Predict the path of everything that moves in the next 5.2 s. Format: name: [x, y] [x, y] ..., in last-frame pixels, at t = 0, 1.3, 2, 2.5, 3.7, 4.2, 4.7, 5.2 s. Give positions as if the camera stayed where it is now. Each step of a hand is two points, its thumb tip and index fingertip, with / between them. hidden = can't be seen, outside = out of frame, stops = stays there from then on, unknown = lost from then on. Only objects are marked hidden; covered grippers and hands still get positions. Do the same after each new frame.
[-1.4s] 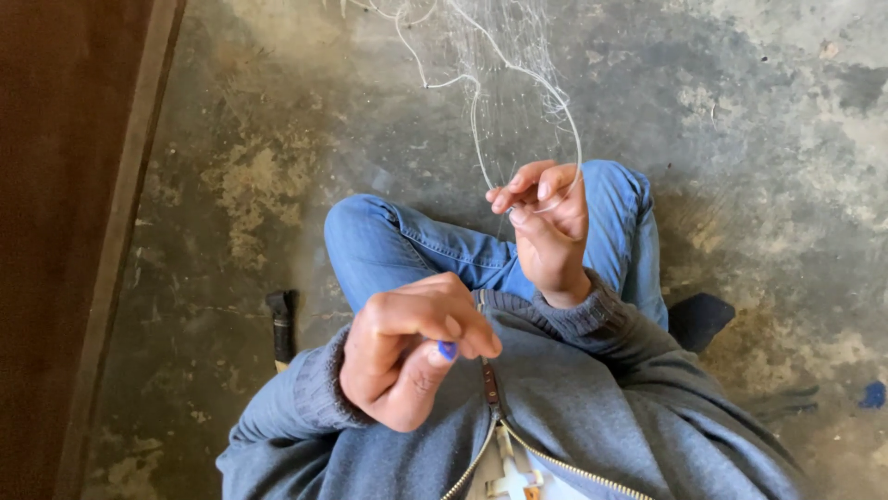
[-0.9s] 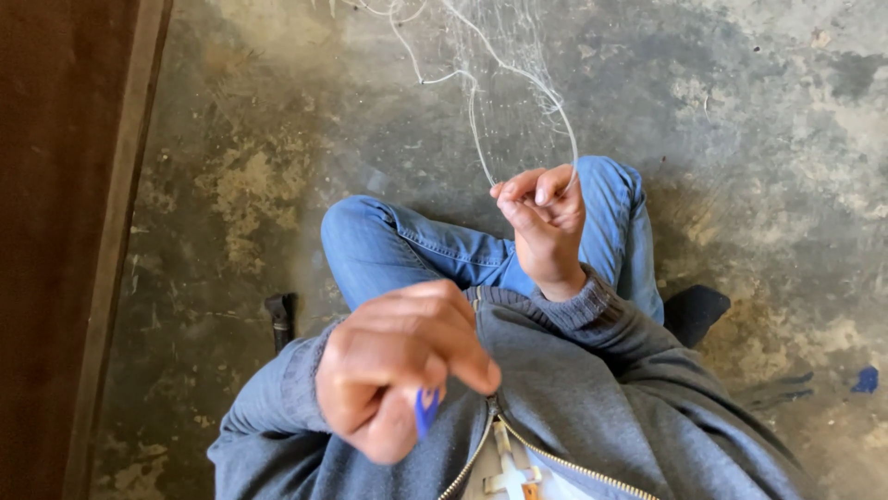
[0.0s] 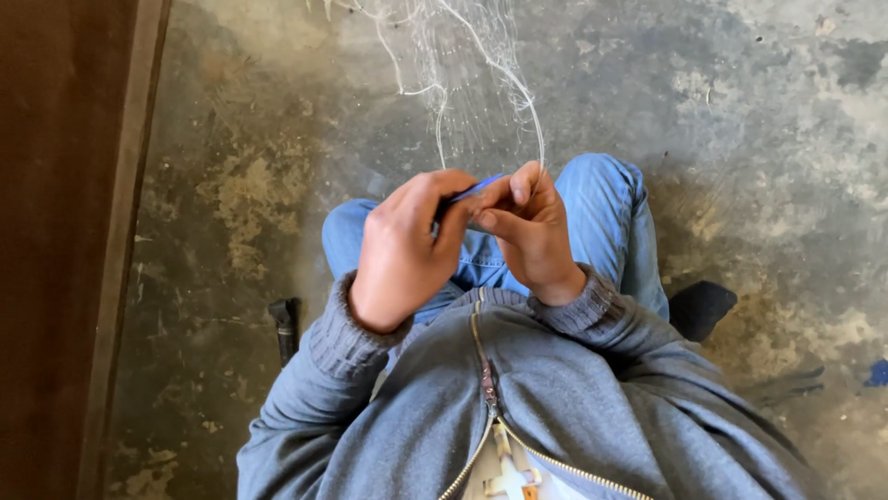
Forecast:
blue netting needle: [465, 192] [428, 235] [208, 250] [462, 229] [358, 254] [334, 259] [322, 263] [310, 265]
fishing net with white edge cord: [476, 86] [469, 97] [479, 97] [469, 97] [462, 102] stops
left hand: [470, 198]/[471, 185] [440, 237]/[438, 225] [215, 206]/[249, 224] [466, 223]/[473, 214] [385, 243]/[387, 245] [361, 252]/[360, 256] [348, 254]/[347, 261] [337, 256]/[336, 262]
right hand: [477, 216]/[522, 199] [481, 214]/[523, 215] [498, 210]/[527, 209] [483, 223]/[526, 214] [482, 215]/[517, 200] stops

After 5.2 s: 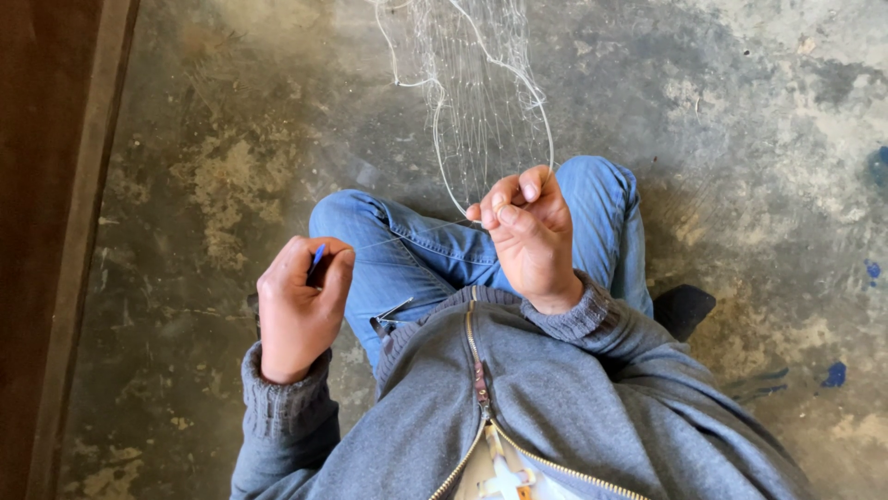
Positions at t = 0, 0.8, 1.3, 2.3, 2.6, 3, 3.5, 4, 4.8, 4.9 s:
blue netting needle: [318, 258] [454, 217] [529, 307] [428, 246] [420, 282] [390, 264] [404, 327] [477, 331] [474, 234] [484, 236]
fishing net with white edge cord: [481, 97] [466, 97] [460, 89] [468, 94] [454, 96] [449, 100] [445, 100] [459, 96] [475, 92] [473, 91]
left hand: [346, 249]/[345, 256] [443, 218]/[439, 208] [529, 329]/[555, 334] [423, 253]/[436, 246] [433, 274]/[449, 252] [401, 267]/[403, 245] [414, 319]/[444, 312] [482, 348]/[507, 310] [461, 234]/[469, 225] [480, 245]/[488, 217]
right hand: [502, 209]/[531, 195] [479, 228]/[517, 217] [459, 221]/[504, 213] [481, 223]/[517, 214] [475, 225]/[510, 213] [473, 224]/[510, 210] [476, 224]/[511, 212] [468, 242]/[511, 220] [520, 219]/[526, 217] [516, 216]/[523, 216]

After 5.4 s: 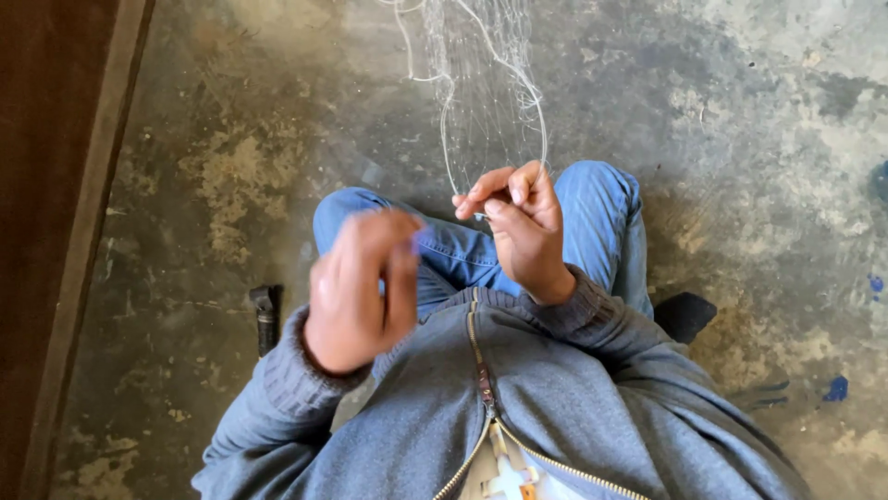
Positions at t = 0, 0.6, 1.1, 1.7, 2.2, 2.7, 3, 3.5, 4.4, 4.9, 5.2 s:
blue netting needle: [413, 243] [393, 258] [509, 297] [482, 224] [328, 178] [462, 309] [424, 181] [388, 179] [407, 189] [402, 189] [411, 188]
fishing net with white edge cord: [487, 92] [486, 94] [508, 92] [497, 95] [494, 95] [492, 98] [483, 95] [463, 91] [478, 94] [482, 93] [493, 93]
left hand: [409, 248]/[421, 239] [439, 278]/[463, 269] [506, 315]/[539, 287] [468, 224]/[481, 207] [313, 187]/[326, 175] [447, 312]/[474, 296] [440, 192]/[465, 168] [409, 182]/[426, 186] [429, 195]/[444, 200] [424, 193]/[440, 194] [433, 192]/[449, 194]
right hand: [491, 200]/[520, 200] [473, 215]/[518, 211] [509, 218]/[539, 221] [513, 213]/[536, 219] [500, 194]/[516, 199] [556, 185]/[535, 202] [574, 162]/[551, 186] [570, 169]/[547, 179] [589, 182]/[565, 176] [601, 176]/[575, 191] [616, 172]/[592, 191]

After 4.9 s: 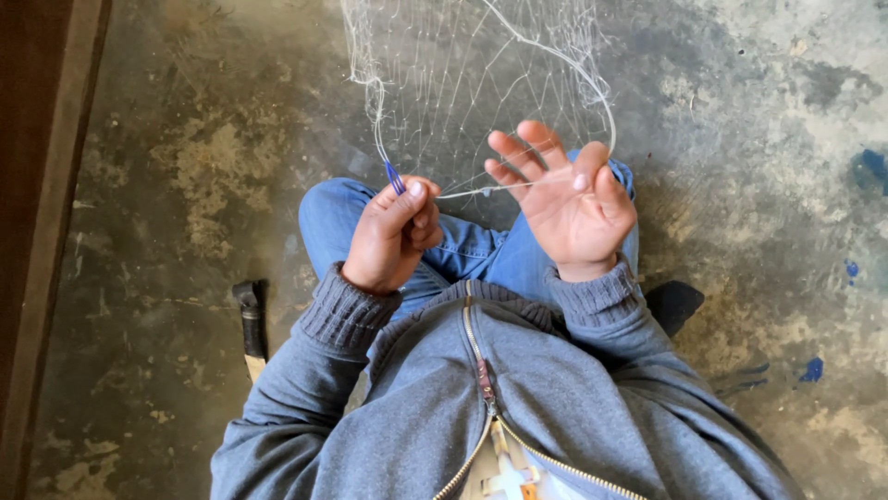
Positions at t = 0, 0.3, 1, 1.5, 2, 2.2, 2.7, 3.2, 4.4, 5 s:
blue netting needle: [397, 183] [406, 182] [561, 314] [568, 314] [560, 317] [536, 281] [502, 220] hidden [311, 251] [391, 212]
fishing net with white edge cord: [483, 83] [494, 84] [528, 99] [520, 100] [507, 102] [518, 103] [499, 103] [494, 119] [510, 105] [501, 108]
left hand: [420, 187]/[437, 189] [430, 187]/[446, 188] [554, 323]/[586, 289] [554, 319]/[579, 300] [544, 322]/[569, 303] [486, 281]/[542, 259] [450, 209]/[491, 196] [475, 419]/[520, 401] [329, 243]/[326, 177] [396, 219]/[410, 195]
right hand: [607, 173]/[580, 188] [622, 168]/[597, 188] [576, 219]/[596, 201] [572, 222]/[582, 190] [511, 254]/[558, 182] [532, 254]/[553, 203] [531, 259]/[546, 197] [536, 288]/[558, 215] [514, 250]/[553, 176] [571, 208]/[559, 163]

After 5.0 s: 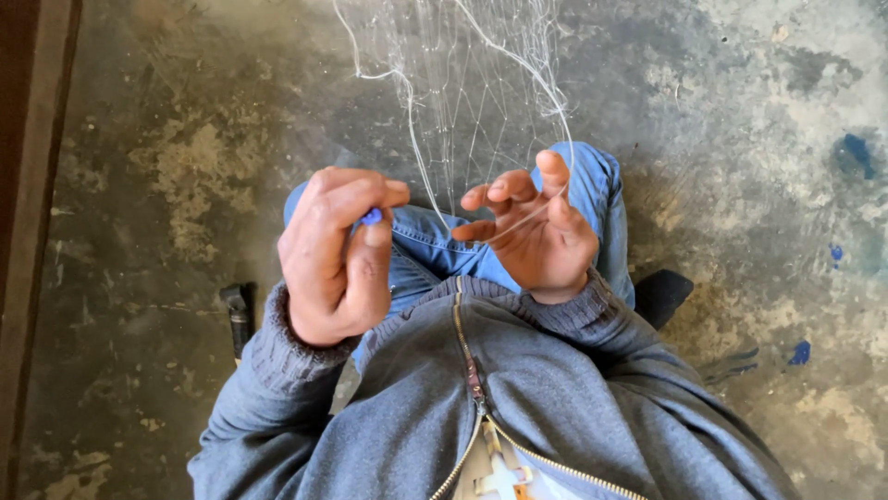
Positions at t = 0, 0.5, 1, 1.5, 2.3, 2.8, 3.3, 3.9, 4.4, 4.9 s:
blue netting needle: [370, 217] [365, 185] [368, 182] [338, 178] [367, 161] [386, 182] [380, 199] [371, 202] [369, 195] [391, 190]
fishing net with white edge cord: [483, 106] [489, 104] [453, 83] [438, 78] [441, 83] [453, 86] [446, 87] [453, 83] [445, 83] [467, 86]
left hand: [375, 224]/[390, 198] [385, 179]/[391, 171] [374, 173]/[390, 179] [357, 166]/[371, 169] [412, 149]/[391, 159] [448, 181]/[416, 180] [438, 204]/[415, 188] [427, 197]/[405, 187] [418, 187]/[397, 177] [439, 194]/[422, 182]
right hand: [556, 204]/[542, 160] [561, 199]/[545, 181] [564, 166]/[558, 155] [541, 166]/[542, 150] [498, 192]/[514, 183] [520, 188]/[536, 176] [523, 187]/[537, 171] [558, 144]/[544, 143] [564, 166]/[548, 179] [579, 178]/[560, 198]

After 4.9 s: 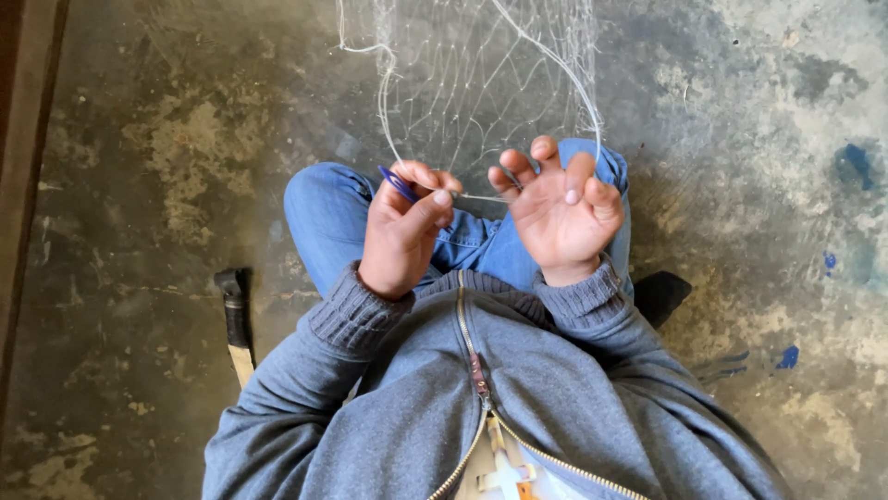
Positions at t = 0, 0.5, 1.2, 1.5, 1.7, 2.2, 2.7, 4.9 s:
blue netting needle: [401, 186] [414, 184] [413, 186] [436, 226] [459, 289] [525, 329] [546, 321] [554, 206]
fishing net with white edge cord: [486, 83] [500, 88] [496, 88] [528, 86] [538, 84] [540, 83] [540, 83] [513, 82]
left hand: [450, 193]/[432, 179] [458, 199]/[443, 188] [456, 197]/[448, 185] [476, 234]/[474, 235] [499, 301]/[498, 281] [518, 338]/[549, 324] [539, 323]/[575, 301] [545, 206]/[564, 197]
right hand: [594, 184]/[573, 203] [601, 190]/[580, 208] [596, 181]/[574, 201] [597, 176]/[576, 194] [602, 174]/[584, 191] [606, 170]/[591, 187] [580, 182]/[579, 182] [545, 213]/[547, 180]

